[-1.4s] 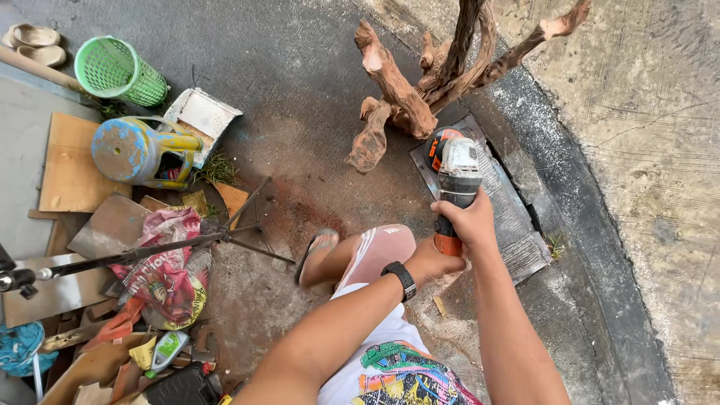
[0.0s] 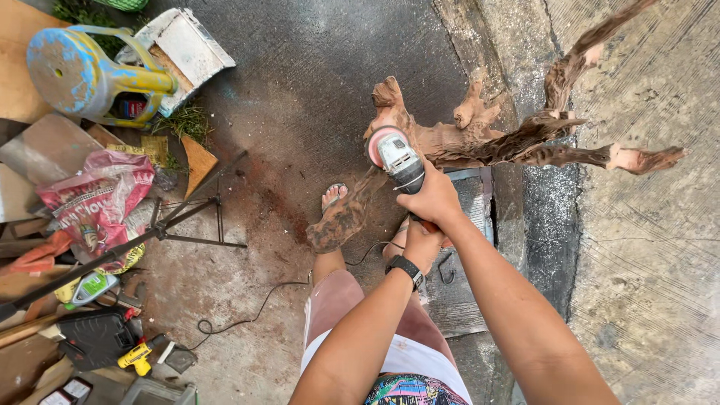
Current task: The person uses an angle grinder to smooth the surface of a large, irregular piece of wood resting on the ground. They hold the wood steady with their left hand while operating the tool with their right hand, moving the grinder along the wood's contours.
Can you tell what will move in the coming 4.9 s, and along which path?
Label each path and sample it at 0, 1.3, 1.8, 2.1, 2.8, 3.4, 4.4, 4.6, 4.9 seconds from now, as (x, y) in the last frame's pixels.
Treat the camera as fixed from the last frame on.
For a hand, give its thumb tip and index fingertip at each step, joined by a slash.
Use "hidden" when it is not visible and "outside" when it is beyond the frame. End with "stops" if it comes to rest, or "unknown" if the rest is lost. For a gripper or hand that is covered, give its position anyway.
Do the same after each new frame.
angle grinder: (404, 169) (415, 160) (406, 162) (415, 159) (407, 163) (425, 153) stops
left hand: (457, 235)/(449, 215) (474, 231)/(460, 205) (463, 228)/(458, 208) (466, 226)/(459, 205) (469, 225)/(462, 203) (479, 218)/(471, 195) (468, 218)/(458, 195) stops
right hand: (400, 206)/(414, 178) (410, 197)/(428, 176) (404, 201)/(420, 179) (409, 197)/(427, 175) (405, 201)/(421, 179) (418, 190)/(437, 169) stops

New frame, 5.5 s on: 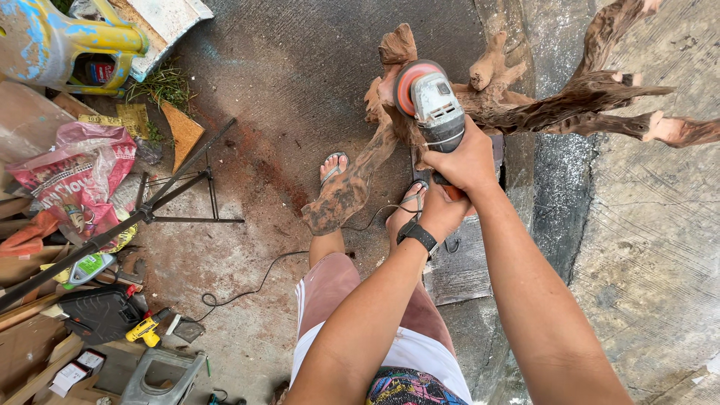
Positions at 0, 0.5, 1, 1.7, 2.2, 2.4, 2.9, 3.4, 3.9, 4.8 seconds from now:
angle grinder: (439, 116) (432, 119) (417, 118) (429, 114) (436, 110) (437, 115) (432, 111) (414, 119) (428, 111) (424, 112)
left hand: (488, 193)/(474, 164) (485, 198)/(473, 170) (472, 202)/(461, 176) (470, 199)/(461, 174) (473, 193)/(462, 166) (478, 197)/(460, 170) (470, 194)/(456, 162) (470, 196)/(456, 168) (470, 196)/(458, 164) (467, 197)/(453, 168)
right hand: (426, 160)/(446, 136) (420, 164)/(441, 140) (409, 163)/(429, 138) (415, 159)/(436, 139) (418, 154)/(440, 134) (420, 158)/(441, 139) (416, 155)/(439, 134) (402, 163)/(424, 137) (413, 157)/(435, 137) (411, 158)/(430, 138)

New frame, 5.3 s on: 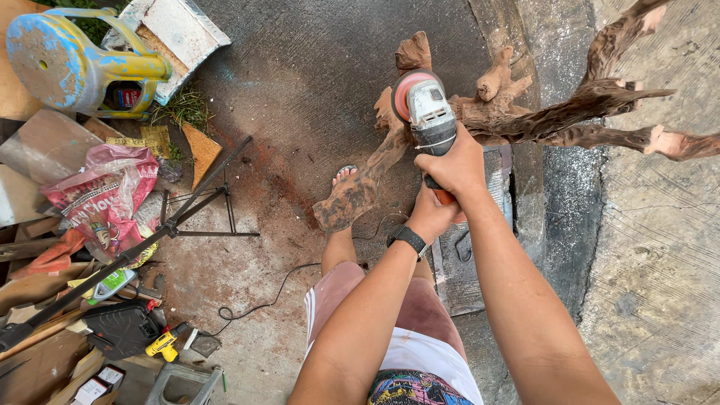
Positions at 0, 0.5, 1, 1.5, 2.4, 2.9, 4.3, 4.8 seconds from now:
angle grinder: (432, 121) (425, 123) (457, 134) (435, 127) (438, 126) (437, 123) (439, 132) (438, 145)
left hand: (477, 201)/(463, 172) (471, 201)/(457, 175) (500, 221)/(486, 190) (485, 204)/(471, 172) stops
right hand: (420, 165)/(440, 145) (409, 164)/(435, 141) (437, 169)/(468, 155) (424, 167)/(449, 146) (427, 166)/(452, 146) (426, 162)/(452, 139) (428, 171)/(448, 143) (426, 183)/(450, 164)

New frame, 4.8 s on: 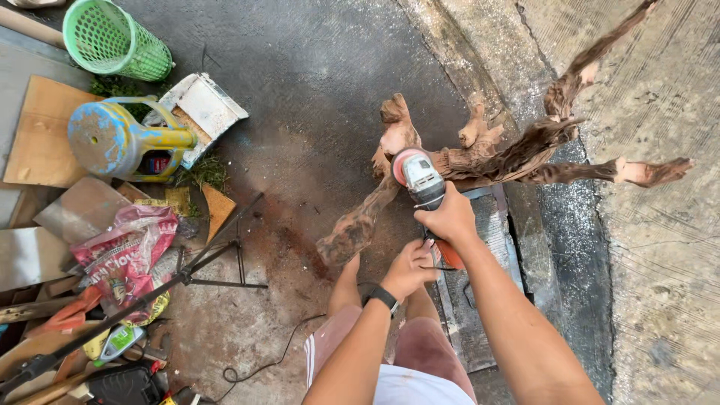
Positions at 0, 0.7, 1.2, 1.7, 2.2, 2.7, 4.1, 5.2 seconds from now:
angle grinder: (425, 186) (416, 171) (413, 173) (415, 166) (417, 166) (422, 176) (412, 167) (422, 167)
left hand: (442, 280)/(423, 247) (471, 232)/(474, 230) (468, 240)/(469, 238) (467, 228)/(465, 229) (476, 237)/(472, 229) (477, 242)/(472, 244) (437, 192)/(436, 192) unknown
right hand: (417, 219)/(438, 201) (414, 208)/(432, 178) (409, 208)/(426, 182) (412, 201)/(431, 179) (415, 203)/(432, 178) (417, 211)/(435, 186) (408, 202)/(430, 180) (419, 201)/(438, 179)

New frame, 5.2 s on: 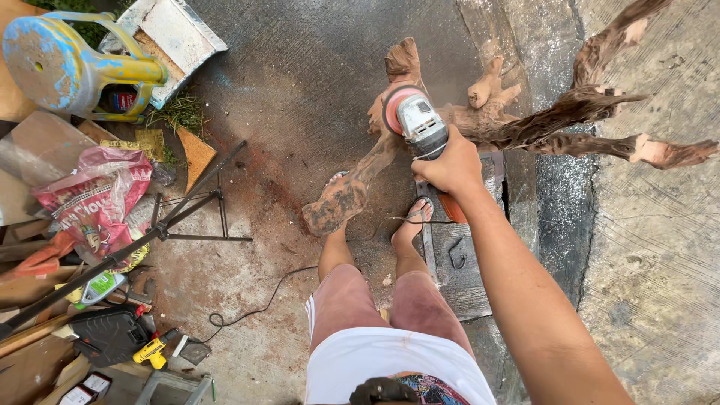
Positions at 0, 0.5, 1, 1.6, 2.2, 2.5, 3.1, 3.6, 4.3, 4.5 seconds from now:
angle grinder: (423, 129) (417, 129) (420, 128) (451, 186) (476, 163) (479, 176) (455, 172) (435, 158) (437, 128) (428, 125)
right hand: (416, 169)/(439, 144) (412, 168)/(434, 144) (411, 169)/(435, 144) (447, 223)/(459, 201) (467, 210)/(478, 183) (459, 228)/(475, 196) (433, 208)/(459, 186) (425, 195)/(446, 176) (422, 168)/(446, 147) (419, 166)/(442, 143)

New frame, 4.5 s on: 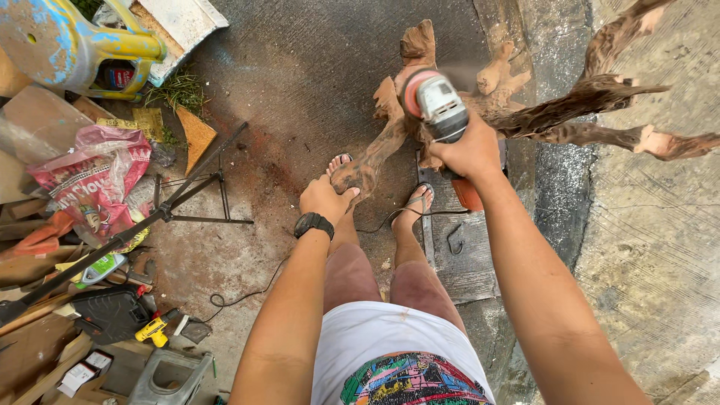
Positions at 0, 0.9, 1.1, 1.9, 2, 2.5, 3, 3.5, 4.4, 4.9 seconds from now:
angle grinder: (443, 113) (437, 118) (432, 122) (426, 119) (425, 116) (428, 114) (424, 120) (429, 124) (481, 154) (426, 186)
left hand: (353, 195)/(329, 187) (353, 195)/(325, 187) (352, 196)/(326, 188) (351, 196)/(325, 186) (352, 195)/(325, 186) (354, 195)/(327, 187) (352, 194)/(325, 185) (351, 194)/(325, 185) (349, 197)/(329, 182) (422, 179)/(408, 176)
right hand: (433, 154)/(456, 131) (426, 157)/(451, 130) (426, 159)/(450, 128) (424, 163)/(444, 134) (422, 161)/(441, 134) (423, 156)/(441, 128) (425, 160)/(444, 132) (428, 161)/(448, 131) (455, 196)/(479, 178) (417, 223)/(435, 186)

